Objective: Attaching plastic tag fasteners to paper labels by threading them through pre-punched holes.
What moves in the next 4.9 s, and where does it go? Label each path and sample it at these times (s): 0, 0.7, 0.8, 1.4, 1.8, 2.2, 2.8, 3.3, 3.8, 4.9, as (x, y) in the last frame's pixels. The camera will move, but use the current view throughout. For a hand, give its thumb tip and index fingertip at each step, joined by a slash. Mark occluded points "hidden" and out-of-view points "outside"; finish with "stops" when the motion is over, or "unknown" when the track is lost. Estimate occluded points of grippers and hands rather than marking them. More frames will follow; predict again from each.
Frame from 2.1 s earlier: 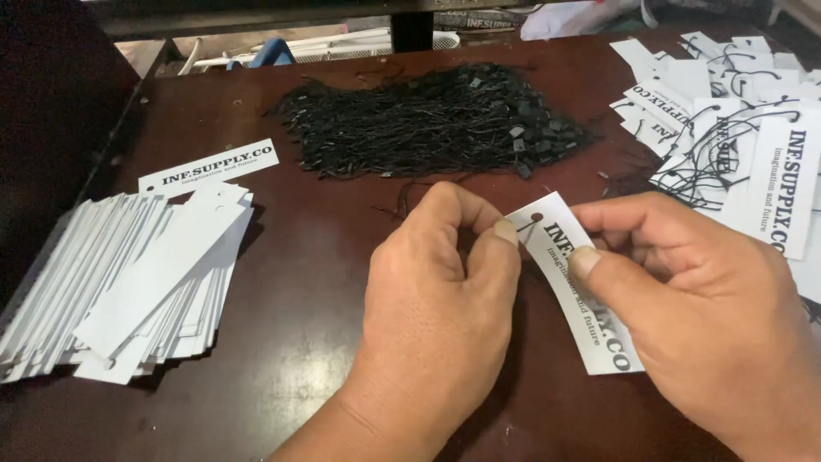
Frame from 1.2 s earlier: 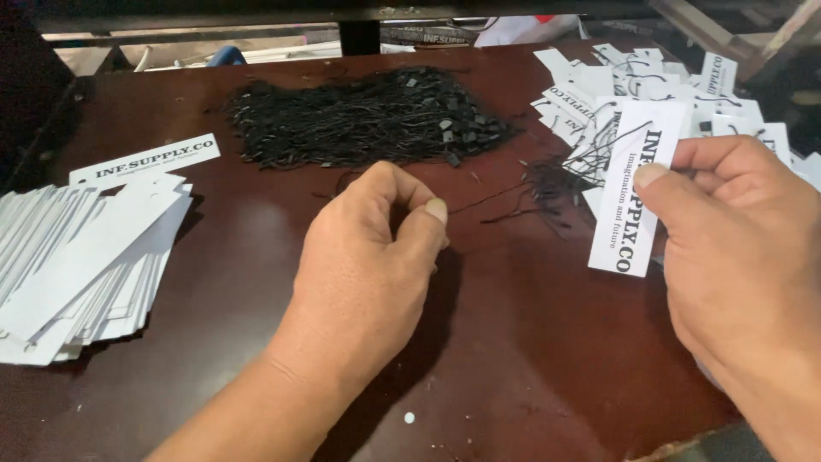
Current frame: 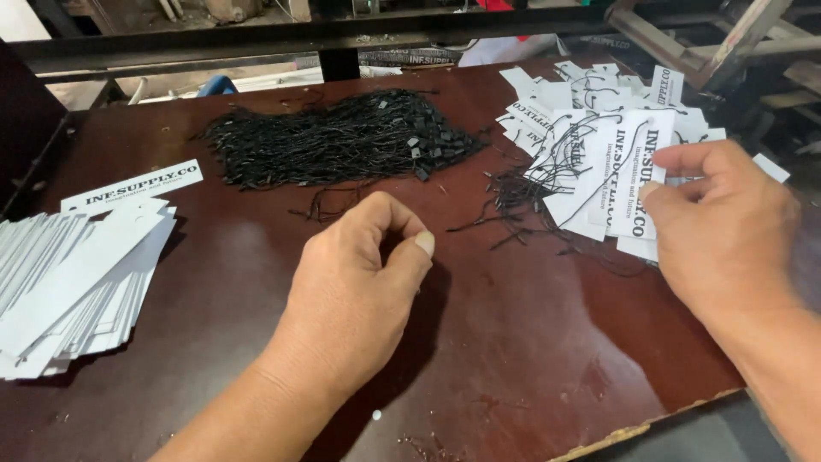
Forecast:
white printed paper tag with black string: (640, 173) (619, 190) stops
black string tag fastener: hidden hidden hidden hidden (422, 182) (416, 197) (432, 198) (433, 199) (431, 199) (442, 187)
left hand: (419, 241)/(415, 262) (379, 227)/(385, 245) (381, 226)/(382, 248) (385, 224)/(383, 243) (393, 230)/(390, 247) (395, 230)/(392, 247) (399, 215)/(413, 193) (398, 202)/(408, 207) (399, 203)/(408, 204) (419, 196)/(423, 205)
right hand: (658, 190)/(657, 169) (619, 201)/(599, 189) (601, 198)/(576, 186) (446, 199)/(428, 175) (440, 202)/(433, 184) (453, 204)/(440, 191) (456, 192)/(458, 200) (463, 199)/(461, 195) (464, 200)/(459, 193) (468, 193)/(471, 184)

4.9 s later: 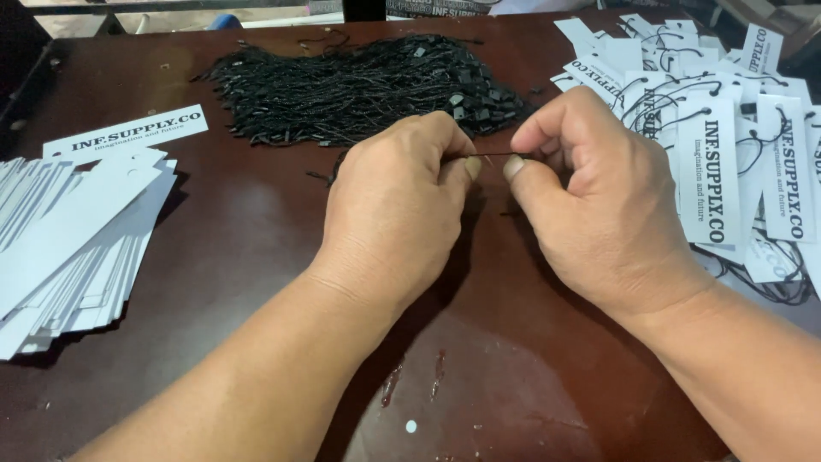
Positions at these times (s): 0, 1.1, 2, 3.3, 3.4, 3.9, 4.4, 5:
black string tag fastener: (493, 155) (496, 146) (396, 144) (486, 182) (484, 181) (470, 180) (480, 184) (492, 183)
left hand: (463, 165)/(466, 175) (438, 158)/(453, 170) (375, 120)/(389, 129) (475, 181)/(471, 181) (477, 184)/(468, 182) (446, 165)/(456, 159) (481, 169)/(469, 157) (496, 175)/(487, 172)
right hand: (523, 165)/(528, 153) (559, 142)/(538, 131) (603, 119)/(594, 103) (472, 194)/(487, 200) (476, 197)/(481, 202) (479, 189)/(486, 197) (480, 192)/(487, 175) (480, 195)/(487, 189)

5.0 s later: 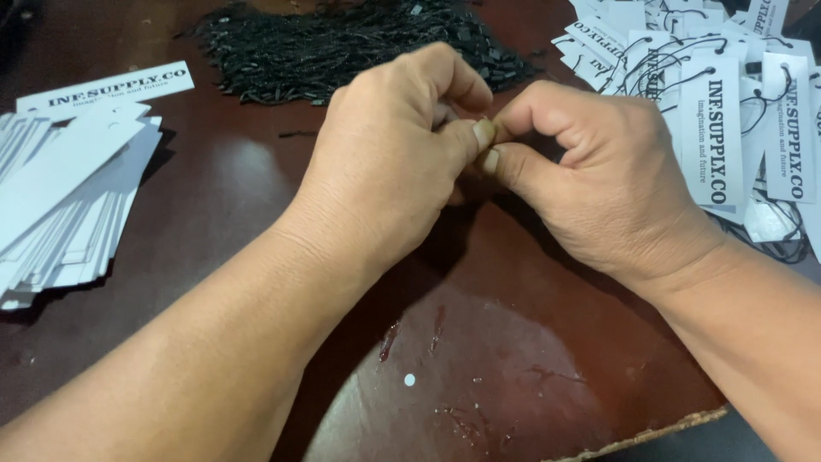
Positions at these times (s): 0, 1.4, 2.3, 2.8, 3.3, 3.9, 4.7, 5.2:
white paper tag: (58, 187) (11, 114) (506, 119) (475, 198) (495, 195) (478, 207) (506, 194) (497, 200)
black string tag fastener: (493, 139) (493, 152) (491, 147) (483, 126) (497, 125) (484, 133) (505, 121) (494, 128)
left hand: (497, 128)/(488, 125) (58, 148)/outside (470, 163)/(483, 196) (467, 147)/(532, 138) (500, 131)/(515, 131) (465, 103)/(497, 143) (476, 107)/(460, 137) (466, 122)/(454, 148)
right hand: (480, 153)/(487, 146) (506, 125)/(507, 148) (509, 119)/(498, 135) (497, 124)/(496, 146) (502, 131)/(492, 142) (483, 130)/(483, 154) (521, 132)/(500, 157) (509, 140)/(487, 164)

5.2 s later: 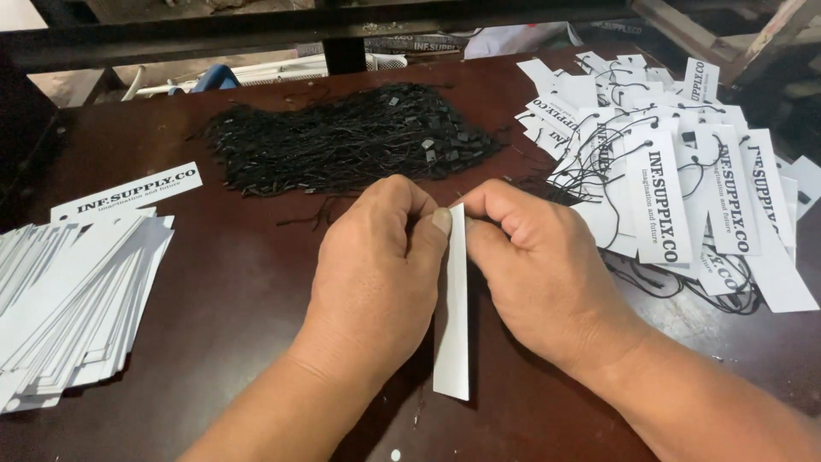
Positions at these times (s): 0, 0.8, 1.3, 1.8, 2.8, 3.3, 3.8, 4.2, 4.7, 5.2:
white paper tag: (453, 302) (479, 246) (494, 236) (484, 220) (511, 180) (505, 174) (588, 137) (637, 188) (632, 198) (632, 198)
black string tag fastener: (459, 218) (460, 203) (468, 179) (476, 176) (507, 139) (495, 134) (565, 115) (604, 171) stops
left hand: (435, 215)/(426, 236) (423, 212)/(417, 240) (394, 202)/(399, 227) (349, 167)/(337, 189) (398, 226)/(385, 262) (396, 238)/(406, 247) (381, 227)/(397, 240) (380, 229)/(397, 246) (381, 224)/(397, 242) (308, 166)/(323, 160)
right hand: (473, 227)/(457, 248) (495, 202)/(488, 197) (517, 189)/(526, 161) (506, 213)/(496, 188) (507, 207)/(521, 145) (512, 207)/(513, 154) (602, 170)/(598, 111) (657, 211)/(646, 172) (687, 198)/(678, 166) (524, 189)/(500, 165)

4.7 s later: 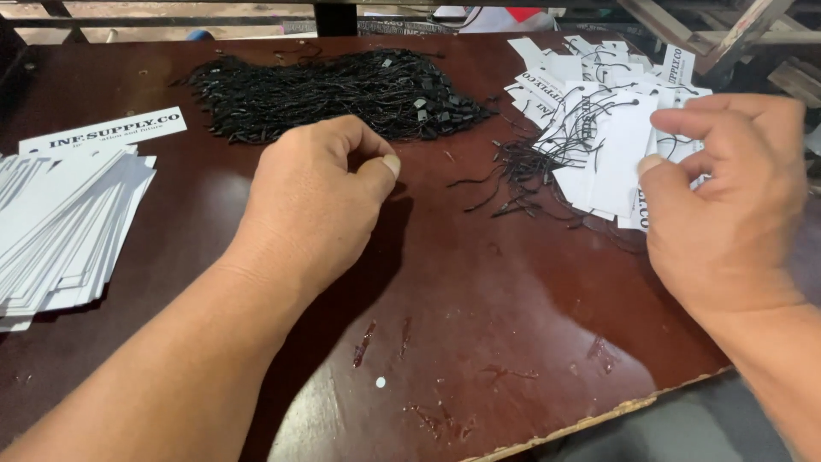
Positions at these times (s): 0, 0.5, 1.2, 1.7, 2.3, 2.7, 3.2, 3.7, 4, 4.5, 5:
black string tag fastener: hidden hidden hidden hidden (444, 150) (444, 157) (444, 159) (449, 161) (447, 161) (438, 158) (462, 138)
left hand: (377, 167)/(392, 187) (307, 99)/(323, 94) (359, 161)/(379, 174) (364, 166)/(381, 180) (364, 168)/(384, 183) (367, 169)/(384, 185) (369, 169)/(385, 185) (368, 168)/(385, 184) (371, 168)/(385, 185) (418, 175)/(424, 157) (447, 150)/(452, 157)
right hand: (665, 159)/(658, 127) (516, 142)/(494, 119) (441, 154)/(448, 130) (439, 155)/(456, 137) (464, 145)/(462, 144) (476, 146)/(468, 157) (473, 145)/(466, 155) (481, 137)/(480, 144) (487, 133)/(469, 125) (491, 147)/(477, 139) (500, 144)/(496, 133)

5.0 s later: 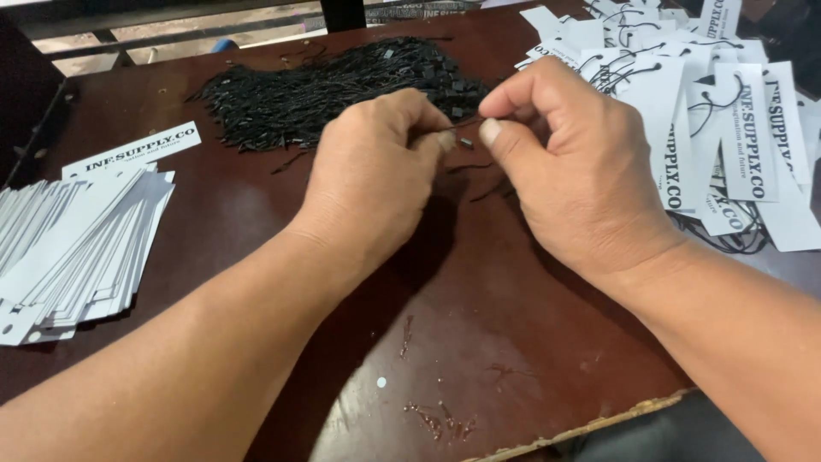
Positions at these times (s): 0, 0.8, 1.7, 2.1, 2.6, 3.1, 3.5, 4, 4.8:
black string tag fastener: (464, 124) (373, 165) (372, 165) (435, 205) (428, 210) (425, 219) (426, 211) (428, 208) (449, 223)
white paper tag: (74, 234) (74, 234) (74, 234) (74, 234) (74, 234) (74, 234) (74, 234) (74, 234) (89, 184)
left hand: (443, 140)/(450, 146) (345, 129)/(362, 134) (345, 153)/(353, 159) (417, 203)/(438, 194) (424, 196)/(419, 175) (411, 202)/(421, 183) (410, 200)/(422, 199) (407, 210)/(424, 208) (112, 192)/(70, 175)
right hand: (497, 129)/(492, 118) (592, 132)/(584, 120) (558, 160)/(546, 156) (490, 181)/(473, 178) (429, 217)/(425, 223) (430, 227)/(440, 234) (425, 213)/(444, 230) (437, 210)/(446, 226) (450, 198)/(451, 227)

